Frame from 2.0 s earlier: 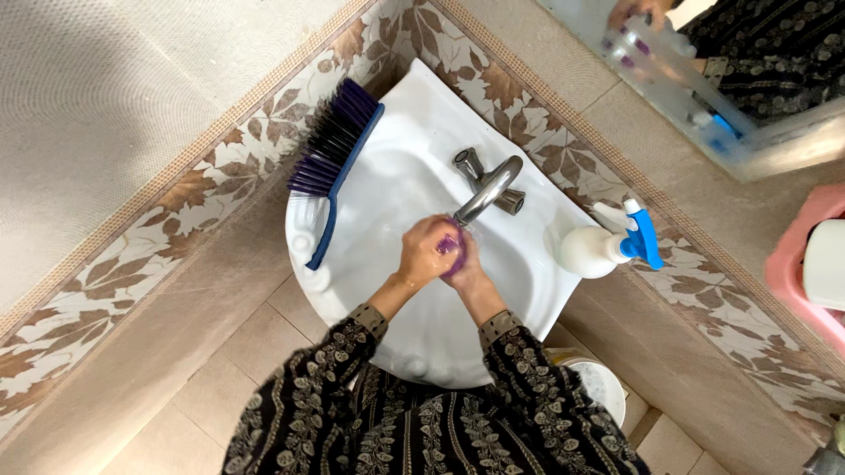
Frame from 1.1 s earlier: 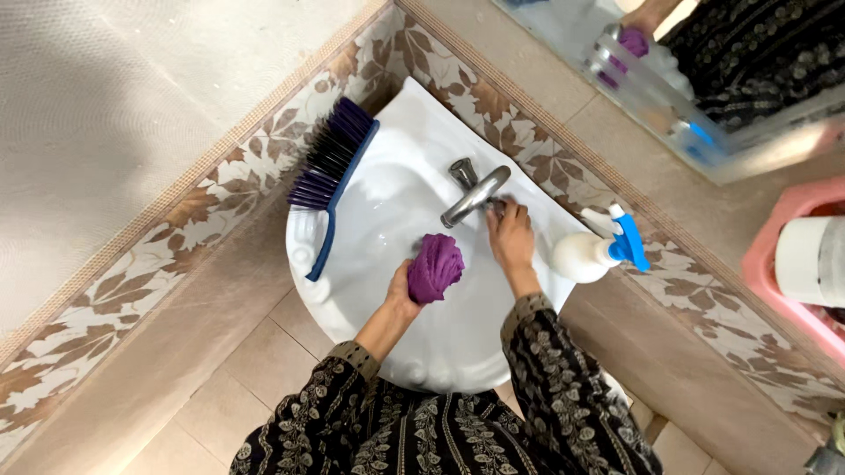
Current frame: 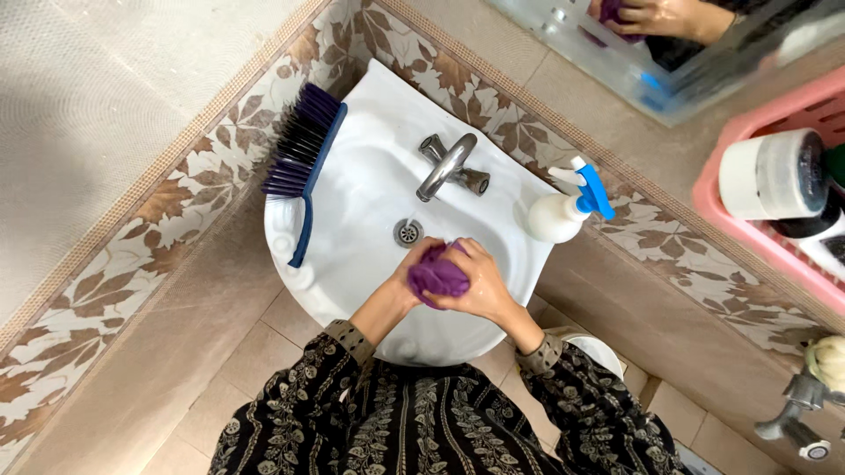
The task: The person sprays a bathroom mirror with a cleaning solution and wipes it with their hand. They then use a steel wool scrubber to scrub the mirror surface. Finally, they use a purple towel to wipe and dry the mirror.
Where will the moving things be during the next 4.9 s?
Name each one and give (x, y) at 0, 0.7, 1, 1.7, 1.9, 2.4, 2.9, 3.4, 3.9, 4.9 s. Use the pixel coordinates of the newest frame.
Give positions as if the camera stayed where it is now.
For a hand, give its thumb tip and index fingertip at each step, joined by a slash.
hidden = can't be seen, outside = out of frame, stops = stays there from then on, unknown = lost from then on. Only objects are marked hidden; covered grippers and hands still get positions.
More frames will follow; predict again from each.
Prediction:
purple towel: (438, 276) (472, 251) (481, 250) (461, 269) (466, 265) (476, 240) (469, 269) (471, 281) (450, 258) (530, 244)
left hand: (440, 237)/(456, 246) (450, 228)/(453, 226) (458, 241)/(453, 224) (428, 240)/(443, 254) (447, 229)/(452, 228) (485, 297)/(492, 288) (516, 328)/(513, 322) (494, 328)/(495, 320) (486, 309)/(488, 309) (497, 244)/(487, 196)
right hand: (428, 299)/(435, 259) (486, 234)/(495, 231) (520, 209)/(500, 215) (461, 252)/(473, 241) (470, 234)/(487, 233) (457, 193)/(457, 209) (418, 237)/(429, 251) (420, 266)/(431, 269) (414, 236)/(416, 236) (599, 226)/(623, 190)

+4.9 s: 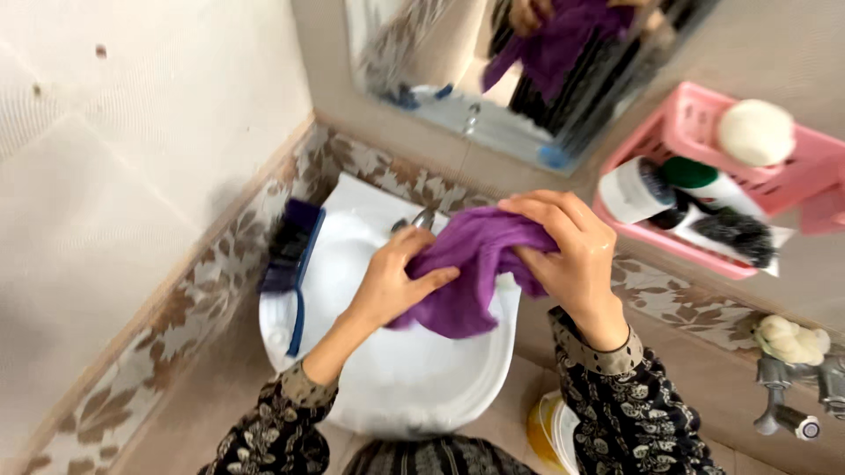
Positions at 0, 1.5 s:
purple towel: (473, 264) (492, 172)
left hand: (451, 273)/(434, 240) (354, 128)/(312, 62)
right hand: (515, 236)/(516, 205) (703, 90)/(699, 48)

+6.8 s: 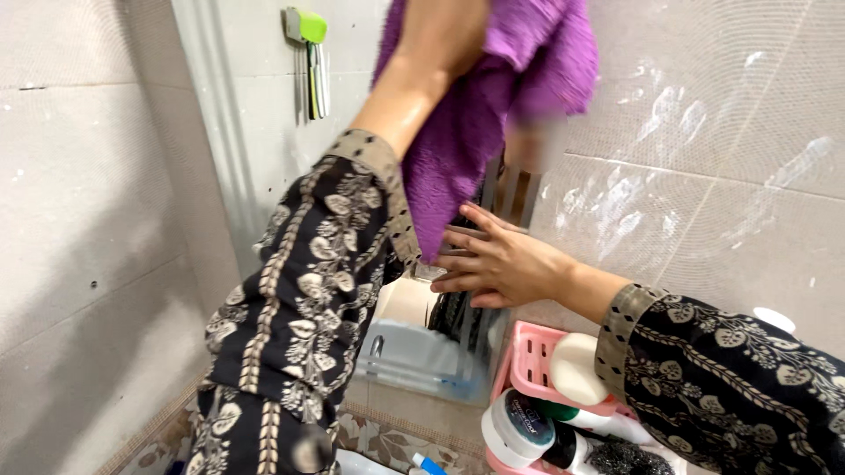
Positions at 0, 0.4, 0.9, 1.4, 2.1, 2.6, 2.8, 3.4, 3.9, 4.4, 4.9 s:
purple towel: hidden (392, 120) (338, 134) (307, 139) (281, 177) (378, 172) (448, 185) (305, 187) (278, 245) (315, 242) (381, 314)
right hand: (469, 310)/(429, 285) (470, 312)/(427, 284) (468, 311)/(427, 285) (461, 309)/(421, 285) (456, 310)/(412, 286) (456, 315)/(412, 289) (459, 315)/(422, 289) (458, 311)/(416, 285) (450, 314)/(404, 286) (448, 316)/(406, 291) (461, 311)/(415, 288)

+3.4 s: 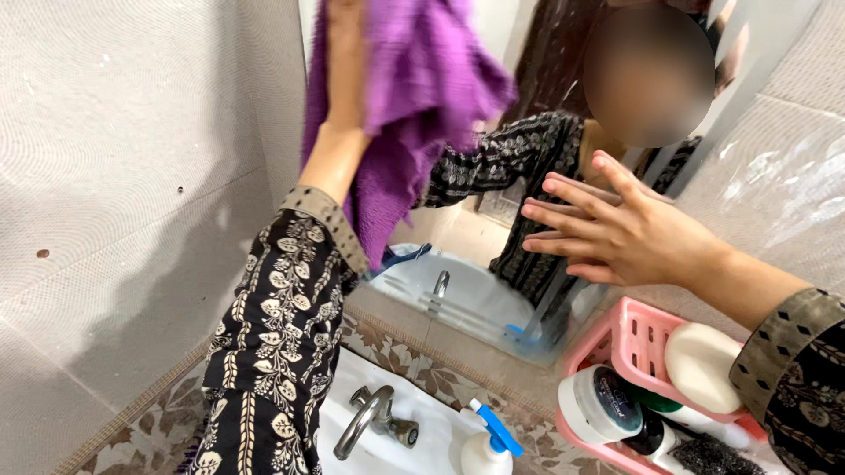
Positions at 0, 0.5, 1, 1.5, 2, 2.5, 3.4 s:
purple towel: (403, 112) (367, 176) (412, 177) (461, 264) (366, 256) (421, 302) (463, 324)
left hand: (426, 55)/(388, 5) (387, 142)/(346, 114) (458, 148)/(424, 104) (454, 254)/(469, 227) (395, 251)/(380, 213) (457, 322)/(449, 274) (456, 315)/(464, 302)
right hand: (567, 277)/(522, 240) (557, 279)/(507, 240) (554, 281)/(508, 246) (566, 277)/(516, 243) (550, 273)/(506, 240) (551, 257)/(513, 210) (549, 263)/(509, 224)

